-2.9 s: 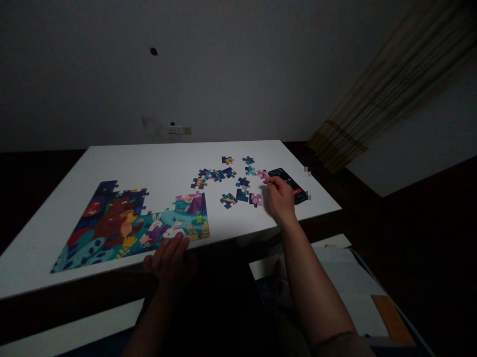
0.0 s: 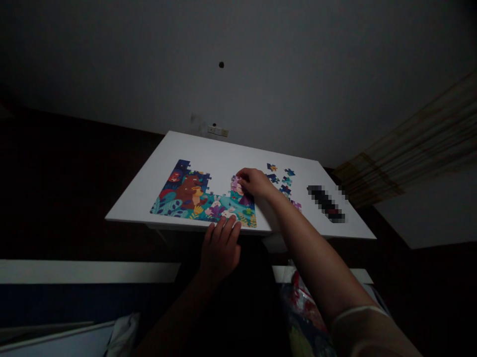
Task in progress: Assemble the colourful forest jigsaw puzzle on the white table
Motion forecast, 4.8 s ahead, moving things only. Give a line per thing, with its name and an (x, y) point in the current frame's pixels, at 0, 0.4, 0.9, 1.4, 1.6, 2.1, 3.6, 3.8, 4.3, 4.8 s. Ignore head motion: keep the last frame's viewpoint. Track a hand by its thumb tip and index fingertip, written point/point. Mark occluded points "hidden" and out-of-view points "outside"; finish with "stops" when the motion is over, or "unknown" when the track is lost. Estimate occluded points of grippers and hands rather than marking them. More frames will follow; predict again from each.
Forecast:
purple and navy jigsaw piece: (297, 206) (297, 206) (297, 206) (302, 206) (301, 208) hidden (233, 174) stops
left hand: (236, 242)/(240, 224) (237, 243)/(241, 225) (239, 240)/(243, 221) (240, 243)/(248, 221) (240, 246)/(250, 221) (238, 248)/(247, 222) (246, 242)/(244, 222) (254, 213)/(247, 194) (252, 207)/(244, 188) (252, 207)/(243, 189)
right hand: (240, 181)/(236, 177) (244, 191)/(237, 191) (320, 206)/(312, 198) (300, 209)/(299, 202) (302, 211)/(302, 203) unknown

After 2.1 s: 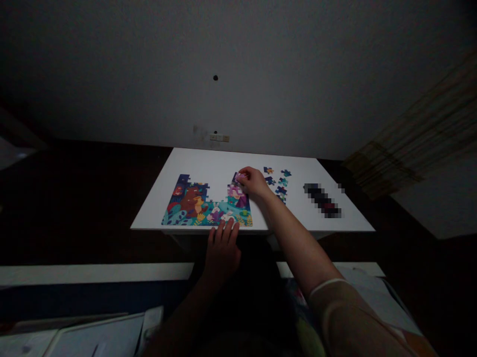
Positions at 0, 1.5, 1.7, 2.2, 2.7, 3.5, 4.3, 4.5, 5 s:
purple and navy jigsaw piece: hidden (231, 181) (230, 180) (231, 178) (231, 178) (231, 180) (241, 186) (241, 188) (239, 192)
left hand: (236, 246)/(242, 223) (243, 240)/(241, 223) (248, 215)/(242, 198) (247, 210)/(239, 193) (247, 210)/(239, 194) (247, 210)/(239, 193) (247, 210)/(239, 193) (247, 210)/(238, 194) (245, 213)/(236, 197)

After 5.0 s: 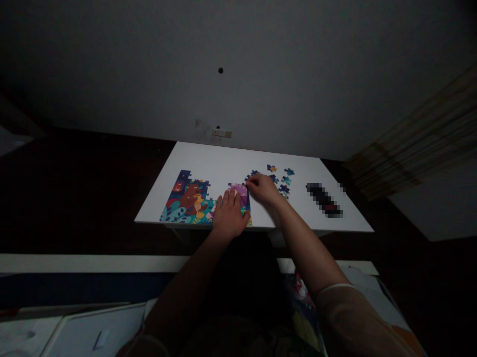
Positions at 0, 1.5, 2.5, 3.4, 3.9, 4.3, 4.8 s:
blue and teal jigsaw piece: hidden (265, 177) hidden (221, 186) (238, 171) (233, 174) (233, 177)
left hand: (249, 210)/(240, 193) (246, 209)/(248, 206) (244, 211)/(246, 208) (244, 210)/(245, 207) (244, 210)/(245, 208) (243, 209)/(245, 207) (245, 209)/(246, 204)
right hand: (249, 183)/(248, 184) (264, 182)/(264, 170) unknown

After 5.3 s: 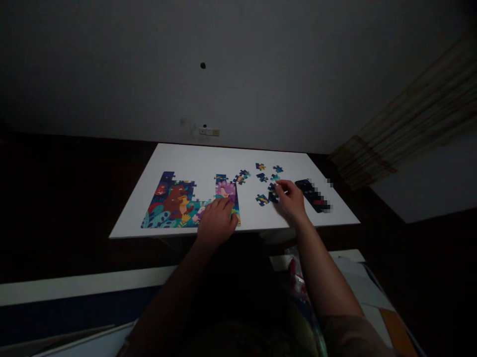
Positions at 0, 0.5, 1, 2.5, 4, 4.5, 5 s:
right hand: (279, 187)/(276, 183) (284, 191)/(280, 189) (294, 190)/(289, 187) (288, 192)/(283, 190) (282, 205)/(282, 195) stops

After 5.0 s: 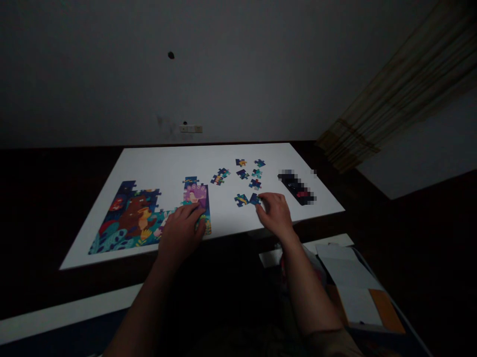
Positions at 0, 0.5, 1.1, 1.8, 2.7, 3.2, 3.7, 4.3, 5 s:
dark blue corner jigsaw piece: (256, 200) (264, 198) (272, 199) (237, 187) (200, 178) (200, 181) (199, 177) (197, 172) (199, 177)
left hand: (203, 220)/(206, 210) (203, 220)/(206, 210) (204, 219)/(206, 209) (200, 221)/(204, 211) (194, 224)/(199, 213) stops
right hand: (261, 206)/(259, 196) (267, 204)/(265, 194) (272, 200)/(272, 193) (240, 186)/(242, 182) (200, 176)/(197, 171) (199, 181)/(200, 178) unknown

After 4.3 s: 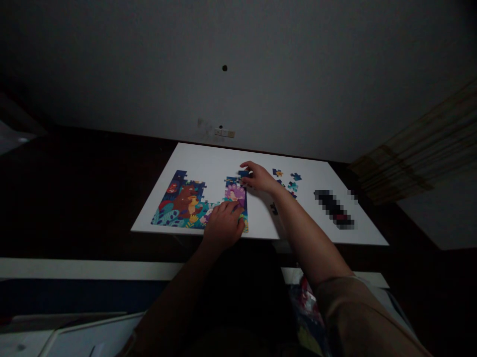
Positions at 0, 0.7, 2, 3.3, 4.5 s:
left hand: (242, 219)/(246, 210) (243, 219)/(246, 210) (242, 219)/(245, 210) (252, 213)/(254, 205) (249, 215)/(252, 208)
right hand: (245, 179)/(241, 169) (243, 180)/(243, 175) (245, 176)/(244, 175) (298, 202)/(293, 198) (268, 213)/(268, 201)

